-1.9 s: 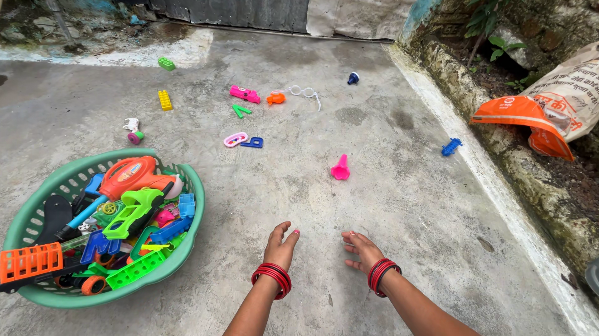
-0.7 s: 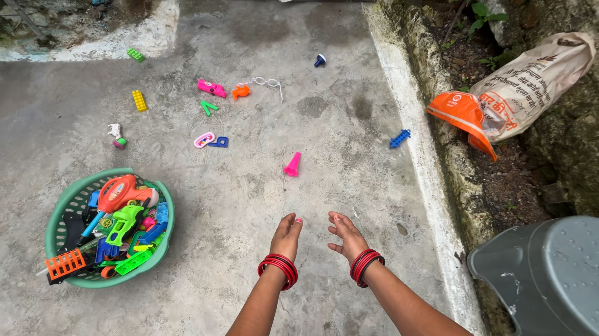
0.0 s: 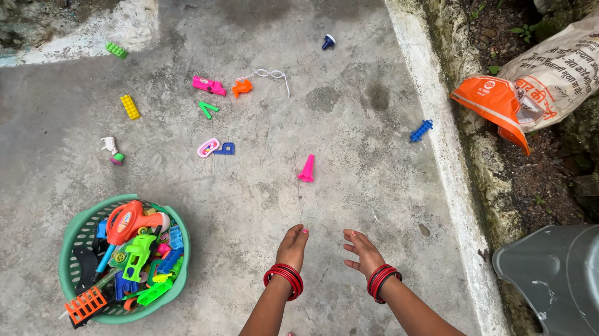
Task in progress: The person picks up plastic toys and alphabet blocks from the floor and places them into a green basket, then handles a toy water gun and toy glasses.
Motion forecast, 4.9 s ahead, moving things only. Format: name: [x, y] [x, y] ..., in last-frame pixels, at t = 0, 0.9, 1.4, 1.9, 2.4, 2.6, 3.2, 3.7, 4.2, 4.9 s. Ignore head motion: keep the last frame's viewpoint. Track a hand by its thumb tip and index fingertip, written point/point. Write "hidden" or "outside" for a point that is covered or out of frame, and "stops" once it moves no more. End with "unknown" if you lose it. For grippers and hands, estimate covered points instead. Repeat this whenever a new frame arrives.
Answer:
pink plastic cone: [307, 169] [307, 169] [307, 169] [307, 169] [307, 169] [309, 164] [310, 164] [304, 142] [198, 211] [116, 256]
left hand: [305, 230]/[301, 225] [297, 214]/[297, 215] [313, 208]/[307, 208] [304, 183]/[300, 186] [296, 162]/[292, 164] [301, 154]/[297, 156] [302, 159]/[304, 162] [293, 145]/[297, 150] [195, 220]/[195, 215] [171, 248]/[155, 251]
right hand: [354, 232]/[345, 231] [348, 220]/[338, 224] [360, 220]/[349, 226] [348, 194]/[340, 200] [323, 166]/[321, 170] [315, 157]/[314, 160] [315, 159]/[309, 162] [311, 140]/[301, 145] [202, 194]/[194, 205] [223, 217]/[219, 231]

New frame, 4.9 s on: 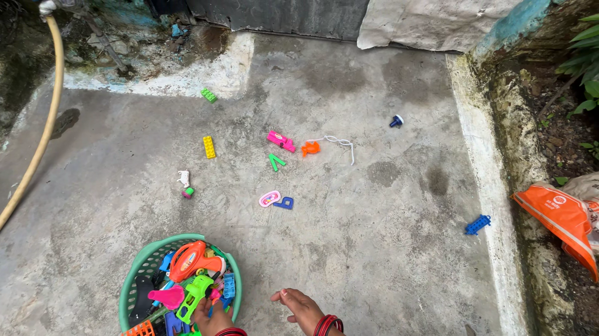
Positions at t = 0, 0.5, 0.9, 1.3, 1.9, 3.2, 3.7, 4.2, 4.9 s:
blue studded toy block: [477, 225] [477, 225] [477, 225] [468, 228] [440, 240] [397, 227] hidden hidden [332, 217]
left hand: [219, 300]/[203, 298] [307, 272]/[301, 267] [384, 221]/[382, 218] [426, 227]/[424, 226] [423, 234]/[415, 228] unknown
right hand: [285, 290]/[275, 300] [375, 279]/[364, 288] [444, 245]/[431, 247] [465, 223]/[470, 217] [444, 232]/[445, 227] [394, 223]/[393, 217] unknown

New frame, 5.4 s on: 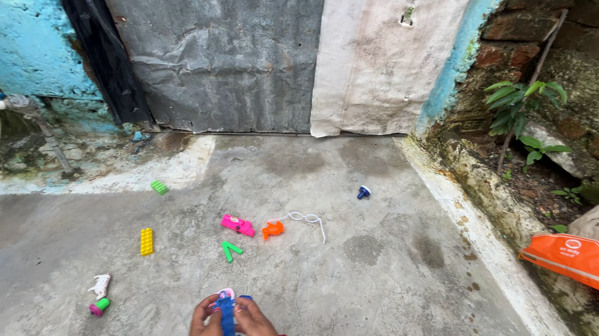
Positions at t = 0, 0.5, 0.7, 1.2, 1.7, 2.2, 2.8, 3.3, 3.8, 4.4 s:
pink and white oval toy: [226, 293] [226, 293] [226, 293] [227, 300] [247, 313] [248, 335] [250, 332] outside outside outside
blue plastic letter P: [245, 298] [245, 298] [245, 298] [245, 298] [266, 315] outside [276, 328] [276, 328] [276, 328] [267, 333]
right hand: [237, 307]/[233, 300] outside [243, 328]/[248, 321] [258, 331]/[269, 301] outside/[272, 310] outside outside/[267, 322] outside outside/[233, 329] outside

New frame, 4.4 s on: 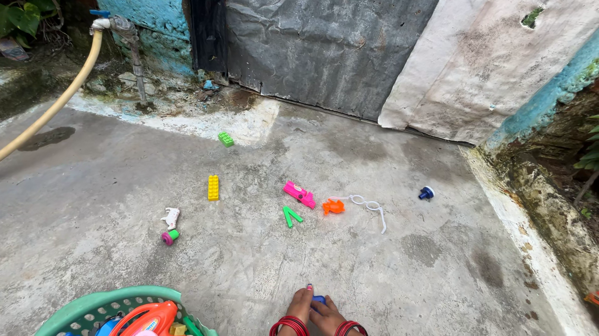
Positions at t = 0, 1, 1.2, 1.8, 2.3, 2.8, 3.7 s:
blue plastic letter P: [317, 299] [125, 333] hidden hidden hidden hidden hidden
white toy glasses: [365, 203] [365, 203] [365, 203] [365, 203] [365, 203] [365, 202] [353, 236]
left hand: [312, 281]/[309, 284] [131, 326]/[128, 305] [157, 303]/[147, 280] [337, 246]/[325, 240] [369, 248]/[347, 247] [371, 244]/[347, 247] [363, 254]/[335, 247]
right hand: [308, 313]/[307, 303] [173, 328]/[159, 335] [216, 310]/[205, 315] [384, 244]/[379, 246] [383, 220]/[386, 210] [371, 218]/[374, 204] [366, 245]/[364, 231]

